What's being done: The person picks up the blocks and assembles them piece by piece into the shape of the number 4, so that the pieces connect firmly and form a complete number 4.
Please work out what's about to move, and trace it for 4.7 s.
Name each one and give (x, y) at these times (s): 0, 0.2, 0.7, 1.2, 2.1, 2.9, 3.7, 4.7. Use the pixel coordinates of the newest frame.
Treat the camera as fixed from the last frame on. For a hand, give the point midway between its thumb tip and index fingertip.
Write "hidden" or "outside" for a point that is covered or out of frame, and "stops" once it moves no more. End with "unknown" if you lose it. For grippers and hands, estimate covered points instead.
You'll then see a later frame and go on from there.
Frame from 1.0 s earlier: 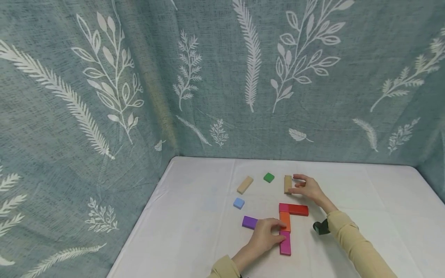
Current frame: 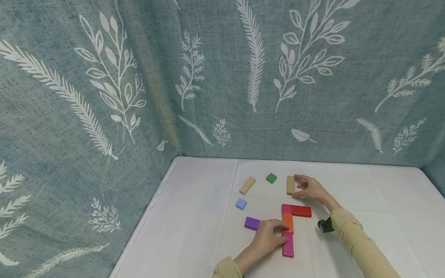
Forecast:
natural wood rectangular block: (291, 185) (291, 185) (290, 185) (289, 185) (287, 180) (287, 177) (286, 185) (285, 192)
right hand: (282, 184) (282, 185) (281, 185) (279, 184) (278, 179) (279, 176) (277, 183) (276, 191)

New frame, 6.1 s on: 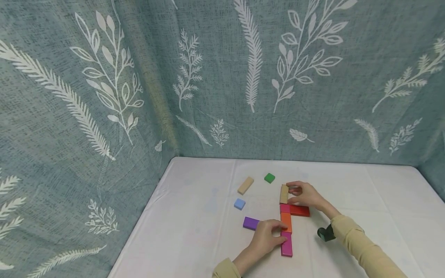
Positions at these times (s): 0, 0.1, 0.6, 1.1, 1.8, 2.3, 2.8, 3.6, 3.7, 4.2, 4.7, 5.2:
right hand: (276, 191) (275, 191) (274, 191) (274, 191) (275, 188) (277, 184) (280, 185) (279, 196) (278, 197) (277, 199) stops

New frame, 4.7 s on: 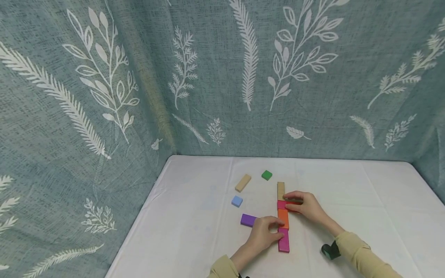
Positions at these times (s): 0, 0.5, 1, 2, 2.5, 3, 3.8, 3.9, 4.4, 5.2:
purple rectangular block: (249, 221) (249, 221) (249, 221) (249, 221) (249, 221) (249, 221) (251, 221) (251, 222) (251, 221) (256, 212)

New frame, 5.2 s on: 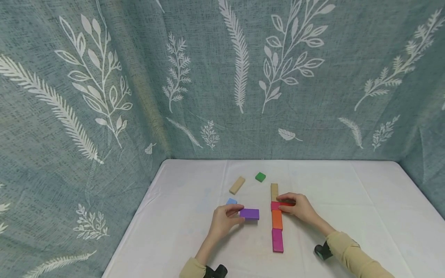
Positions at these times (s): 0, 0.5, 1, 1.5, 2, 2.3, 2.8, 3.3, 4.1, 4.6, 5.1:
purple rectangular block: (250, 214) (253, 202) (257, 198) (261, 198) (262, 201) (262, 203) stops
left hand: (235, 210) (238, 199) (242, 195) (246, 194) (247, 198) (247, 200) stops

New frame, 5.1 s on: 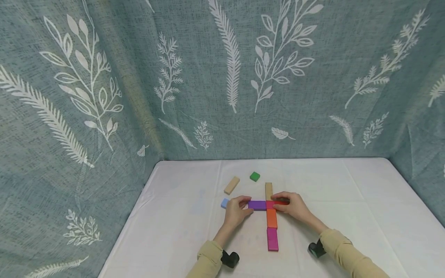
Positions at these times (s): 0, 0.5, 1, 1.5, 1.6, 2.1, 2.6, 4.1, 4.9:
left hand: (243, 202) (242, 202) (241, 199) (238, 190) (236, 189) (225, 182) (214, 183) (218, 201) (219, 201)

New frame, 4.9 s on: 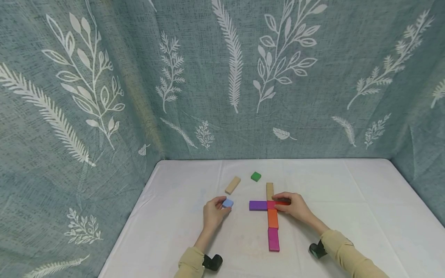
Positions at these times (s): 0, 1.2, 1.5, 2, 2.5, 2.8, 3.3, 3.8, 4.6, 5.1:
light blue square block: (228, 203) (231, 198) (233, 194) (240, 186) (243, 191) (244, 196) (242, 200) stops
left hand: (220, 201) (223, 195) (225, 191) (232, 184) (235, 188) (235, 193) (234, 198) stops

